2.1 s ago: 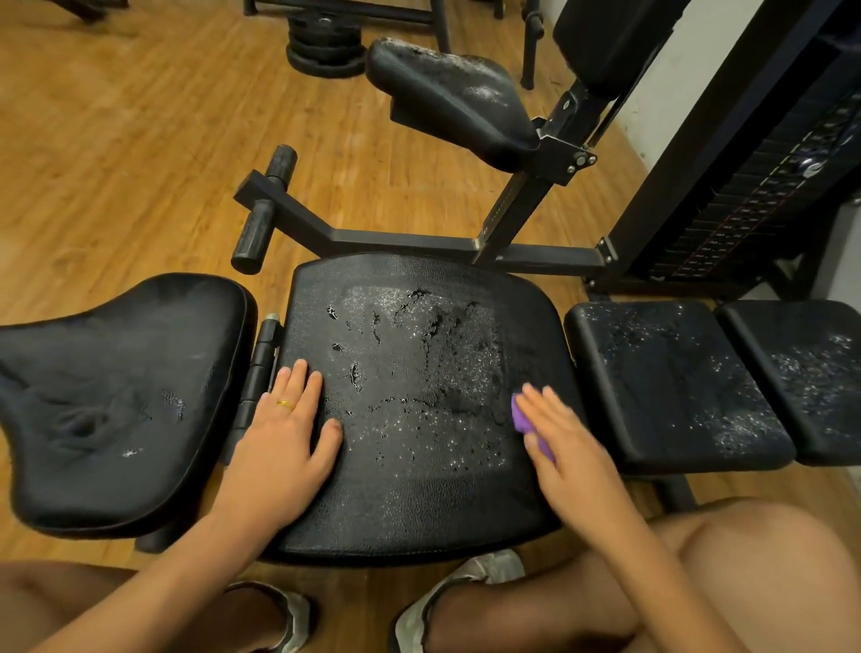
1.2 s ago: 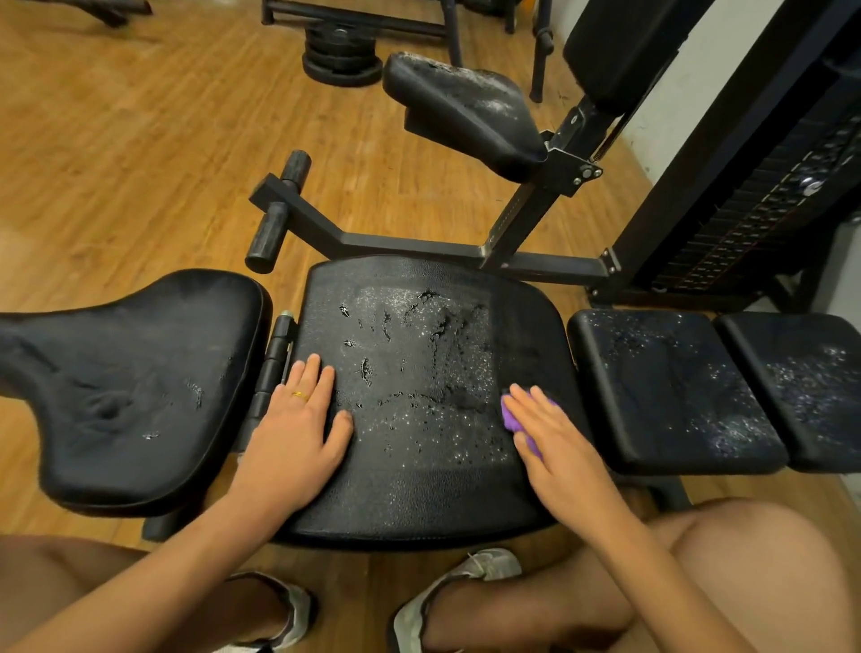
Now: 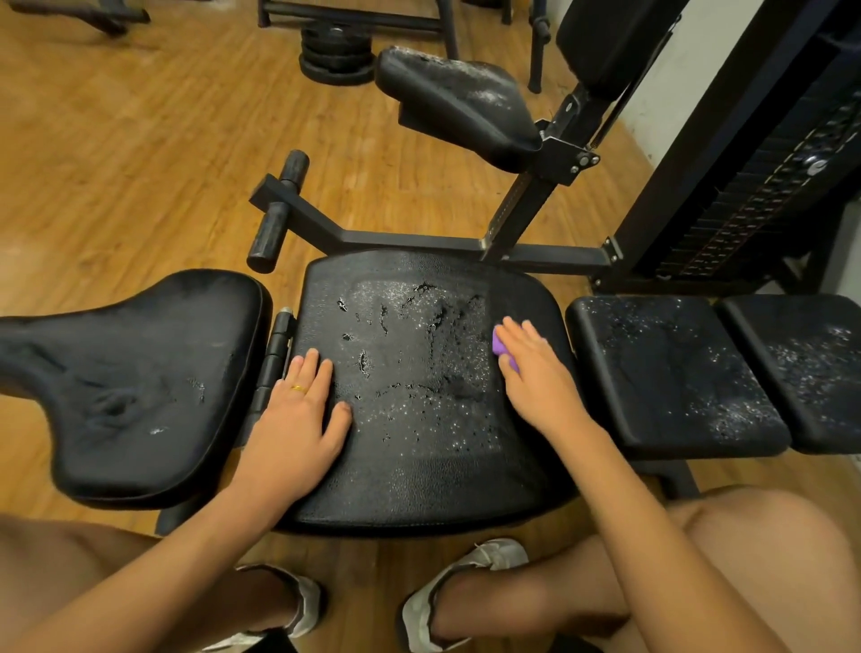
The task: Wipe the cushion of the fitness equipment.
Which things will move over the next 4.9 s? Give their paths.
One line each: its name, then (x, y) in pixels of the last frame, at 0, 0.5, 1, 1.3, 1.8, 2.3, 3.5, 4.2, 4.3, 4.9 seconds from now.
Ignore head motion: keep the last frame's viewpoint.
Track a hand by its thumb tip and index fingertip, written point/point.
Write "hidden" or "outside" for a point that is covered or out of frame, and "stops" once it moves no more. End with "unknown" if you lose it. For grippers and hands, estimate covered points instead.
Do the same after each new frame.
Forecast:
purple cleaning cloth: (499, 346) (512, 446) (484, 265) (486, 343) (478, 294) (489, 405) (489, 449) (476, 371) (480, 425) (475, 320)
right hand: (511, 355)/(501, 327) (517, 462)/(500, 422) (492, 272)/(486, 260) (497, 355)/(485, 321) (487, 302)/(480, 276) (494, 415)/(482, 377) (496, 464)/(479, 424) (488, 382)/(473, 350) (491, 441)/(473, 402) (487, 328)/(478, 300)

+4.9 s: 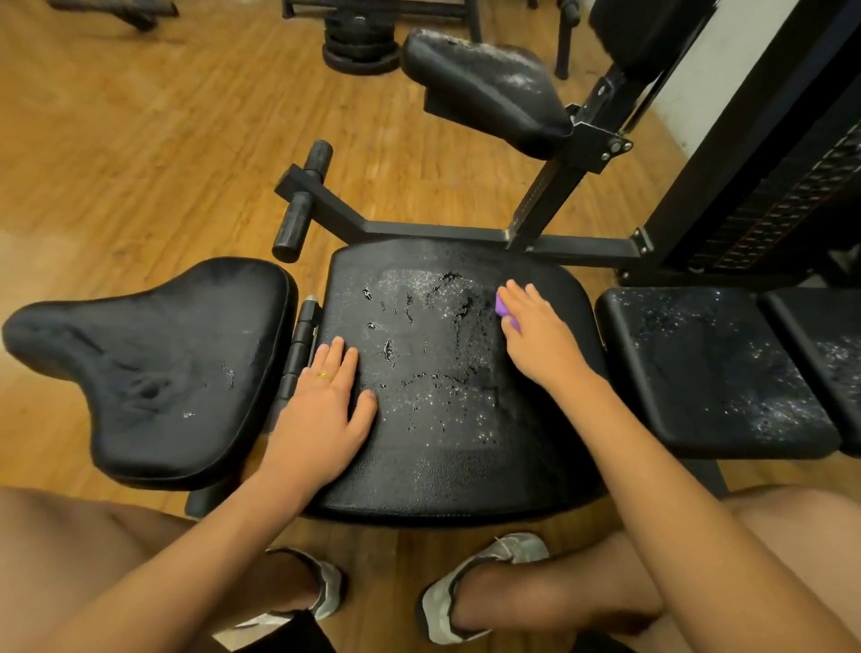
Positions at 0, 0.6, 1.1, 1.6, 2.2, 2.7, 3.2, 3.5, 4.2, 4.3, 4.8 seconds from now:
purple cleaning cloth: (502, 308) (493, 259) (496, 390) (492, 361) (492, 348) (496, 396) (477, 268) (486, 374) (482, 394) (482, 367) (484, 438)
right hand: (514, 317)/(504, 288) (502, 267)/(497, 252) (505, 407)/(494, 373) (503, 371)/(495, 341) (507, 358)/(496, 331) (493, 409)/(490, 374) (482, 273)/(479, 258) (490, 385)/(482, 352) (487, 402)/(478, 368) (488, 377)/(480, 342) (491, 451)/(477, 414)

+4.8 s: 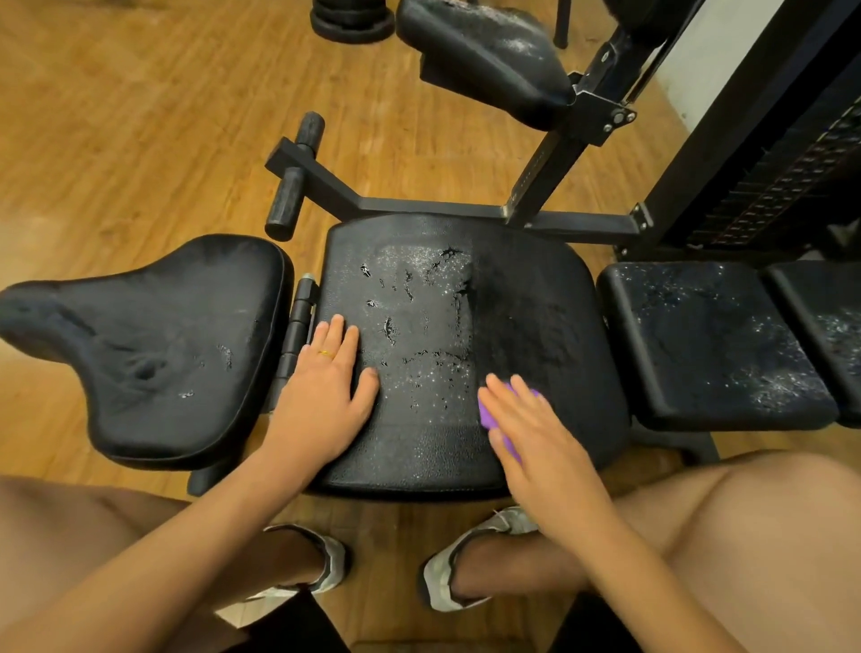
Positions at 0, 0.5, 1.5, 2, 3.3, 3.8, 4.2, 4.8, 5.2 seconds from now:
purple cleaning cloth: (487, 417) (479, 344) (472, 429) (465, 319) (464, 259) (471, 427) (467, 309) (480, 261) (508, 386)
right hand: (495, 430)/(480, 394) (491, 354)/(481, 321) (478, 443)/(465, 404) (478, 326)/(466, 294) (474, 266)/(468, 245) (478, 441)/(461, 403) (482, 320)/(473, 298) (489, 272)/(484, 252) (517, 400)/(509, 365)

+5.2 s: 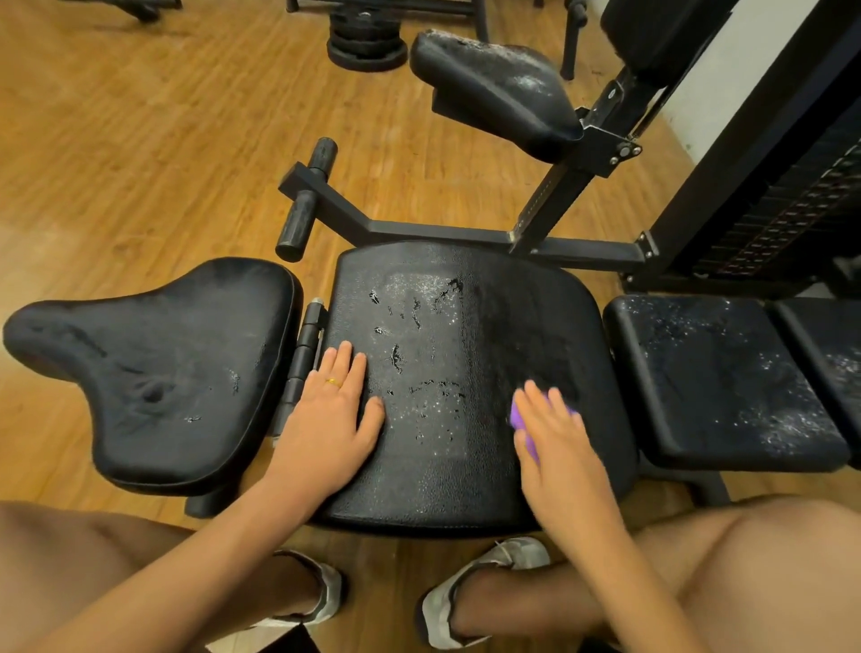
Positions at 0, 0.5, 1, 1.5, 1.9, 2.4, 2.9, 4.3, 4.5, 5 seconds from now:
purple cleaning cloth: (517, 419) (478, 274) (468, 353) (461, 329) (462, 374) (464, 475) (465, 442) (459, 353) (467, 443) (460, 423)
right hand: (526, 433)/(517, 396) (486, 285)/(482, 263) (478, 363)/(468, 328) (473, 339)/(463, 310) (471, 383)/(459, 350) (469, 489)/(453, 447) (472, 457)/(457, 415) (468, 364)/(456, 332) (471, 458)/(455, 416) (470, 437)/(456, 398)

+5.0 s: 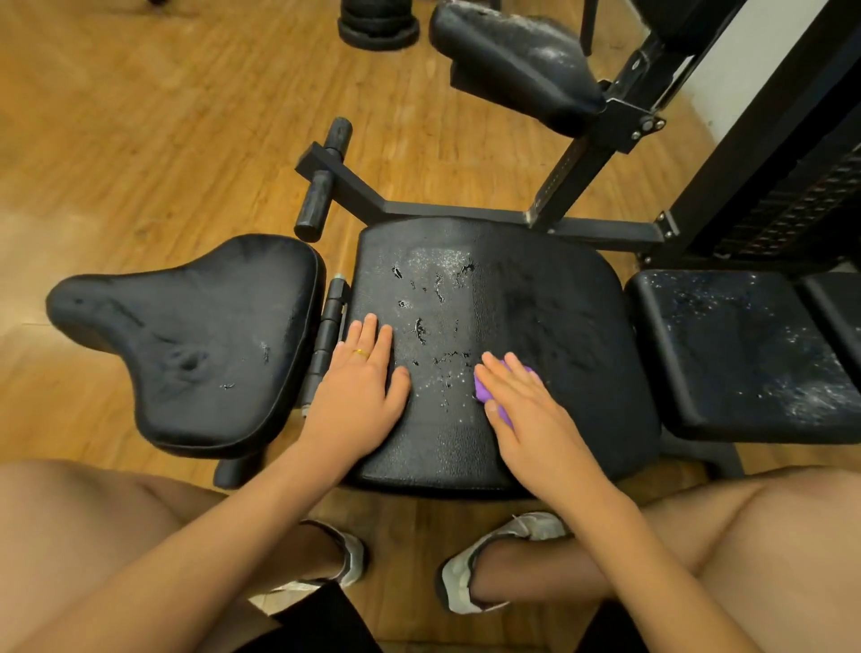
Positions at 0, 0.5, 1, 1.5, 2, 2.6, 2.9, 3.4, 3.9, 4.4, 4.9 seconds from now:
purple cleaning cloth: (482, 390) (467, 382) (471, 402) (472, 409) (466, 307) (464, 236) (472, 327) (467, 230) (474, 427) (469, 412) (463, 331)
right hand: (492, 403)/(477, 367) (476, 388)/(465, 354) (464, 413)/(464, 372) (473, 420)/(467, 389) (473, 316)/(469, 308) (471, 240)/(470, 232) (480, 335)/(474, 314) (472, 234)/(473, 219) (476, 442)/(466, 411) (476, 424)/(467, 397) (472, 334)/(466, 320)

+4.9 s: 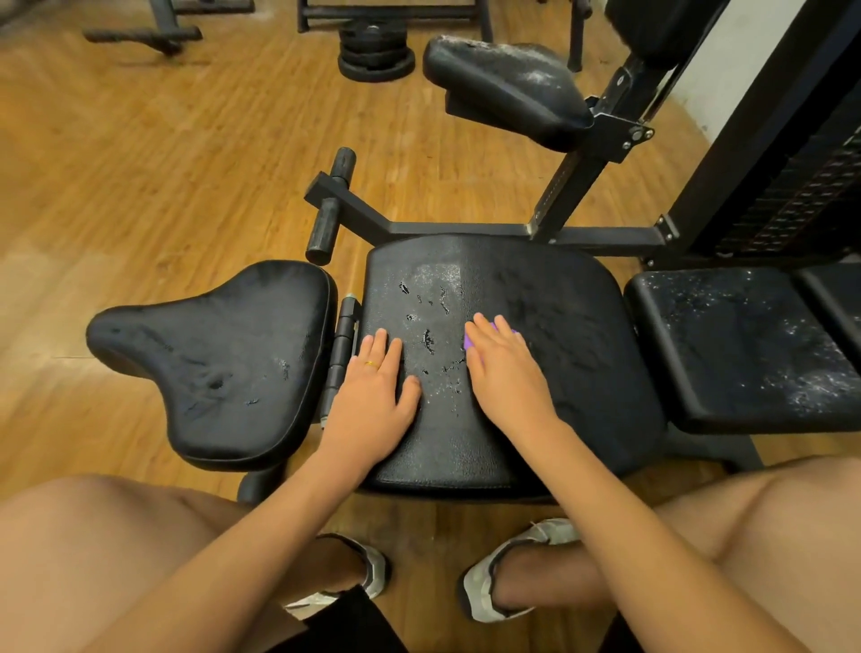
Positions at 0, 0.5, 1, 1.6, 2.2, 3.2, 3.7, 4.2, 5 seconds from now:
purple cleaning cloth: (468, 342) (480, 431) (468, 430) (459, 324) (454, 246) (456, 339) (455, 350) (449, 369) (442, 309)
left hand: (413, 373)/(397, 334) (333, 337)/(323, 332) (312, 340)/(304, 313) (304, 339)/(284, 307) (309, 338)/(290, 309) (306, 334)/(289, 306) (306, 336)/(287, 310) stops
right hand: (476, 344)/(470, 332) (485, 439)/(472, 417) (474, 441)/(464, 415) (464, 331)/(462, 316) (463, 251)/(462, 256) (465, 347)/(459, 337) (464, 359)/(456, 358) (453, 375)/(448, 352) (454, 315)/(447, 319)

